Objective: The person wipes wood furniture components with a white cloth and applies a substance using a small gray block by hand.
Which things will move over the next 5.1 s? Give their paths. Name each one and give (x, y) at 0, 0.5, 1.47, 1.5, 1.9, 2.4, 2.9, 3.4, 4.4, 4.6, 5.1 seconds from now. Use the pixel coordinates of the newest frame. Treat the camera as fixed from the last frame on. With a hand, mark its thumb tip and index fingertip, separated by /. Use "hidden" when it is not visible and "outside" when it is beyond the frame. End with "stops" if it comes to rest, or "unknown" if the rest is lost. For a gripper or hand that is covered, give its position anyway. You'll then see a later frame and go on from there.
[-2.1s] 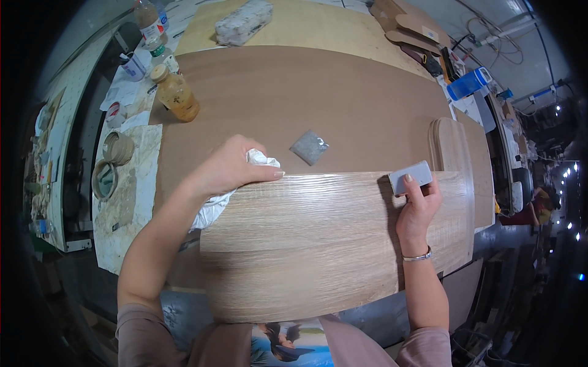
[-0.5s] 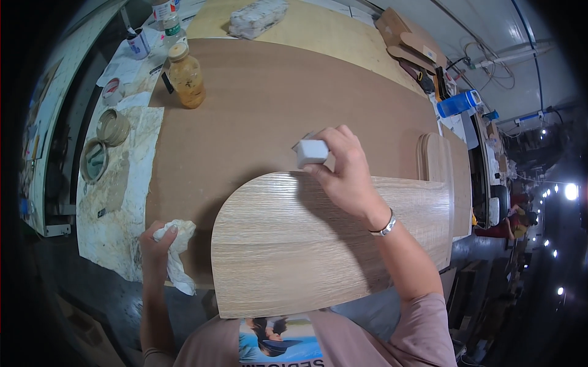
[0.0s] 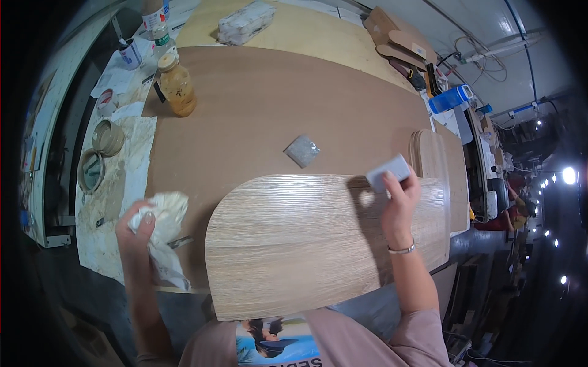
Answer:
white cloth: (164, 231) (244, 156) (254, 176) (255, 176) (267, 170) (303, 180) (333, 189) (334, 187) (330, 182) (326, 185) (325, 180)
small gray block: (388, 172) (400, 190) (370, 155) (383, 157) (412, 153) (439, 164) (445, 173) (445, 174) (447, 221) (442, 244) (428, 271)
left hand: (159, 219)/(161, 206) (252, 142)/(253, 131) (248, 177)/(254, 156) (248, 177)/(253, 156) (258, 174)/(267, 151) unknown
right hand: (386, 173)/(388, 164) (398, 189)/(398, 182) (357, 162)/(367, 161) (374, 163)/(382, 161) (409, 160)/(415, 157) (439, 168)/(441, 167) (442, 176)/(441, 169) (444, 182)/(443, 172) (443, 230)/(443, 220) (440, 249)/(442, 241) (425, 269)/(436, 263)

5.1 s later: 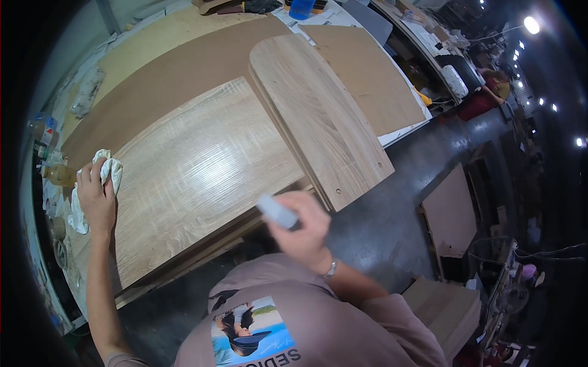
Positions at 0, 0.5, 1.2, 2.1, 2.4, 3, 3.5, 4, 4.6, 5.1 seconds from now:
white cloth: (99, 183) (99, 184) (164, 138) (116, 190) (131, 182) (136, 181) (134, 183) (123, 185) (121, 179) (132, 176)
small gray block: (277, 212) (330, 169) (133, 244) (95, 300) (76, 272) (76, 265) (77, 272) (73, 277) (114, 322) (110, 314)
left hand: (105, 180)/(102, 160) (106, 178)/(103, 160) (139, 256)/(116, 243) (98, 300)/(92, 302) (80, 272)/(75, 273) (81, 266)/(77, 267) (80, 271)/(78, 271) (72, 284)/(76, 281) (116, 320)/(111, 323) (115, 312)/(107, 318)
right hand: (273, 210)/(283, 195) (343, 163)/(332, 160) (190, 186)/(160, 142) (132, 200)/(117, 194) (141, 200)/(125, 191) (145, 199)/(128, 189) (143, 200)/(126, 190) (136, 205)/(121, 194) (134, 179)/(122, 176) (139, 175)/(129, 178)

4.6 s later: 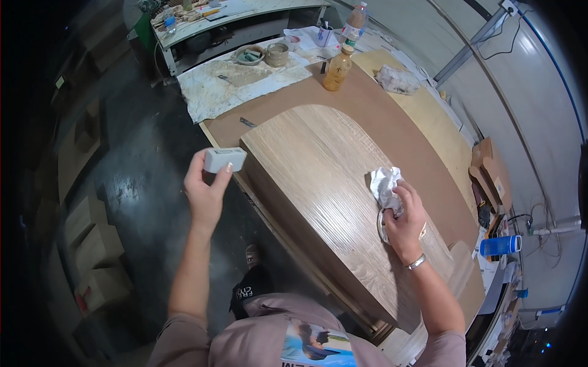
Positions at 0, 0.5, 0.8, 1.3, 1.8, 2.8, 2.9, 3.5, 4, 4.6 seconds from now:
white cloth: (388, 191) (390, 201) (390, 201) (388, 201) (394, 209) (429, 243) (428, 244) (428, 243) (430, 298) (392, 306)
small gray block: (224, 160) (235, 156) (228, 145) (277, 211) (306, 240) (405, 348) (400, 344) (397, 349) (438, 280) (452, 236)
left hand: (228, 165)/(221, 153) (238, 164)/(230, 151) (229, 151)/(222, 138) (273, 210)/(265, 196) (312, 248)/(301, 239) (397, 350)/(408, 344) (395, 346)/(405, 340) (390, 350)/(403, 343) (428, 289)/(450, 275) (382, 337)/(393, 337)
right hand: (390, 207)/(395, 196) (393, 211)/(392, 201) (393, 212)/(392, 202) (393, 210)/(390, 201) (397, 218)/(396, 211) (424, 240)/(424, 238) (422, 240)/(423, 236) (423, 238)/(422, 235) (432, 289)/(439, 263) (454, 238)/(455, 232)

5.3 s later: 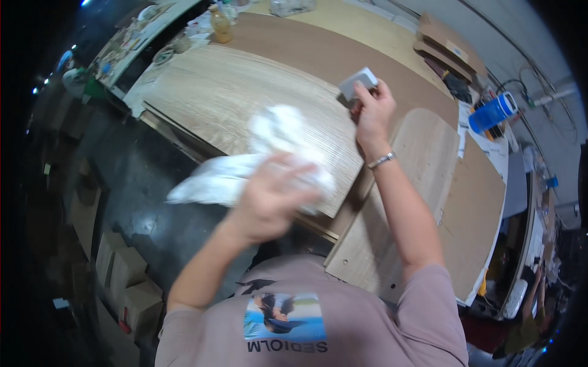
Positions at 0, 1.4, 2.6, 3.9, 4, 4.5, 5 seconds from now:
white cloth: (262, 165) (192, 100) (193, 53) (198, 45) (210, 34) (194, 70) (156, 84)
small gray block: (357, 84) (287, 33) (251, 41) (253, 38) (253, 36) (260, 39) (255, 40)
left hand: (278, 196)/(307, 193) (187, 118)/(193, 96) (187, 65)/(190, 56) (215, 44)/(210, 47) (217, 39)/(212, 41) (202, 76)/(206, 61) (153, 101)/(153, 94)
right hand: (358, 82)/(361, 80) (285, 35)/(291, 34) (247, 44)/(253, 39) (250, 38)/(259, 38) (249, 37)/(257, 36) (257, 37)/(264, 37) (254, 37)/(259, 39)

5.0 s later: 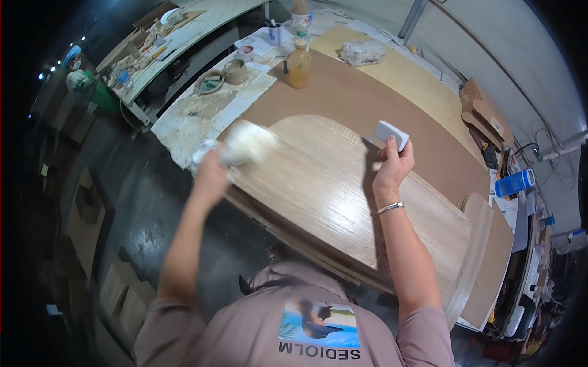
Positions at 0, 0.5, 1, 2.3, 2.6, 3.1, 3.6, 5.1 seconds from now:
white cloth: (241, 147) (314, 171) (315, 162) (388, 180) (397, 187) (423, 177) (425, 184) (424, 204)
small gray block: (390, 136) (396, 142) (405, 185) (363, 207) (345, 174) (305, 161) (239, 124) (193, 135)
left hand: (233, 168)/(230, 156) (305, 170)/(311, 144) (357, 201)/(361, 160) (334, 210)/(359, 193) (315, 161)/(321, 148) (285, 149)/(297, 141) (225, 127)/(233, 124) (427, 209)/(434, 198)
right hand: (393, 135)/(392, 134) (393, 144)/(395, 138) (402, 193)/(406, 179) (345, 215)/(353, 200) (352, 199)/(369, 173) (426, 183)/(428, 184) (410, 184)/(403, 167) (331, 255)/(366, 220)

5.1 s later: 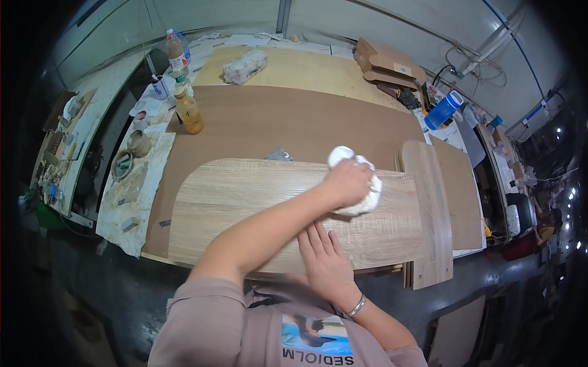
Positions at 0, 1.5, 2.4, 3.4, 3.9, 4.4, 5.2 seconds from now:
white cloth: (356, 183) (133, 235) (159, 280) (154, 267) (140, 255) (158, 228) (151, 220)
small gray block: (130, 224) (130, 224) (130, 224) (132, 223) (137, 145) (197, 144) (291, 147)
wide wood panel with a rounded corner: (296, 213) (307, 153) (287, 203) (251, 208) stops
left hand: (362, 188)/(364, 173) (118, 224)/(124, 217) (141, 268)/(144, 259) (147, 259)/(148, 254) (135, 246)/(137, 237) (160, 224)/(162, 205) (144, 213)/(146, 200)
right hand: (292, 275)/(304, 230) (360, 151)/(378, 146) (307, 173)/(315, 157) (142, 225)/(138, 219) (145, 156)/(148, 144) (199, 152)/(211, 150) (294, 155)/(305, 155)

